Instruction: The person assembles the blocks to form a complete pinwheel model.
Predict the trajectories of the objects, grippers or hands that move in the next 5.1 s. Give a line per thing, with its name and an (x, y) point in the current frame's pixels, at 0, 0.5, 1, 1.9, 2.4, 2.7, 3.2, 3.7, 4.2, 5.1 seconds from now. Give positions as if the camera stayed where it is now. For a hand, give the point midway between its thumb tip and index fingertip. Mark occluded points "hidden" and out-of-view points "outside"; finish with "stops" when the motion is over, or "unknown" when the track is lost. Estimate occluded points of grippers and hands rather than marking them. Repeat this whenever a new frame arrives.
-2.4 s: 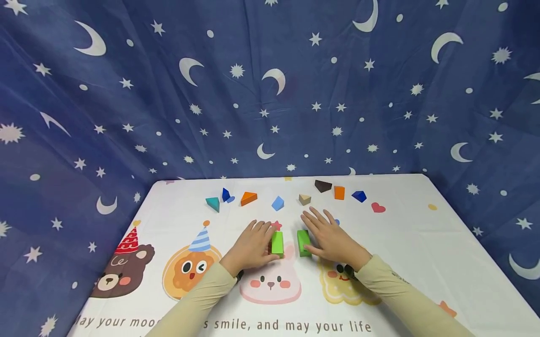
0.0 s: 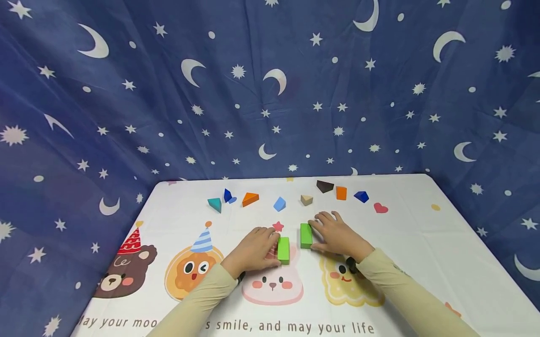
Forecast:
green rectangular block: (284, 250) (290, 252) (295, 250) (296, 250) (294, 254) stops
green rectangular block: (306, 235) (300, 229) (297, 227) (294, 228) stops
left hand: (280, 251) (286, 253) (289, 251) (289, 250) (288, 253) (288, 254) (291, 245) stops
right hand: (309, 235) (302, 229) (299, 228) (298, 229) (297, 231) (297, 232) (297, 232) (300, 224) (307, 200) (309, 200)

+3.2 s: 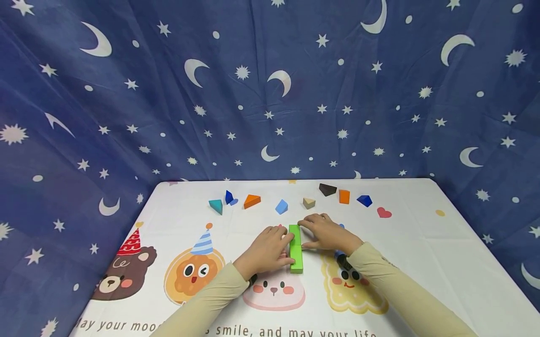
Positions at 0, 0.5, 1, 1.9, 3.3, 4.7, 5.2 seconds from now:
small beige wooden triangle block: (309, 203) (309, 203) (309, 203) (308, 203) (295, 220) stops
right hand: (299, 236) (303, 227) (310, 203) (311, 203) (299, 219) stops

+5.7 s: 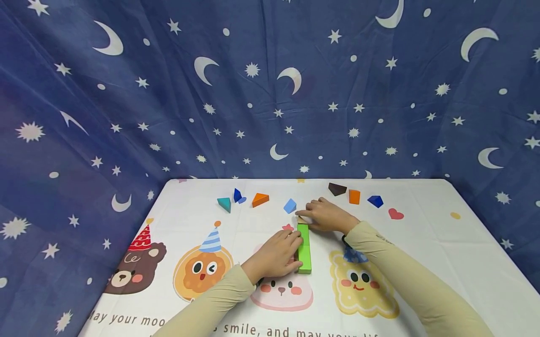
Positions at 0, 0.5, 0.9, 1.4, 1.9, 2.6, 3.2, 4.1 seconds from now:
right hand: (300, 220) (300, 221) (300, 221) (300, 221) (301, 218) (310, 212) (334, 204) (346, 191)

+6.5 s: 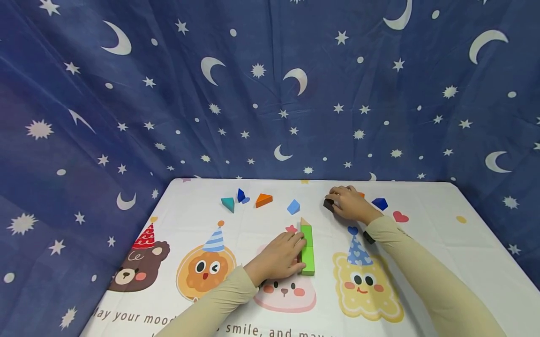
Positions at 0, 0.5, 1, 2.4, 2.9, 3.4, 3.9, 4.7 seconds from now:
dark brown block: (329, 204) (330, 205) (323, 209) (312, 217) (312, 218) (312, 218) (309, 218) (308, 219)
right hand: (328, 202) (329, 203) (325, 208) (311, 217) (309, 218) (311, 216) (308, 217) (306, 219)

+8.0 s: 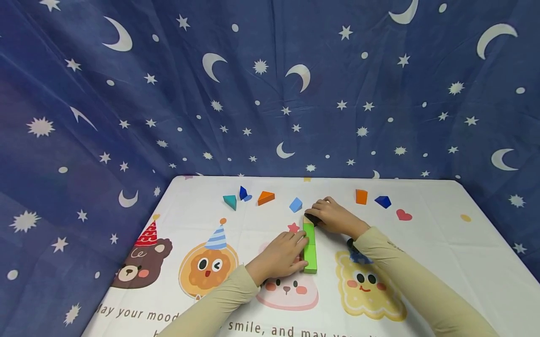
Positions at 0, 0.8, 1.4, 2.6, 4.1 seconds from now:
right hand: (310, 218) (310, 219) (310, 219) (314, 219) (346, 205)

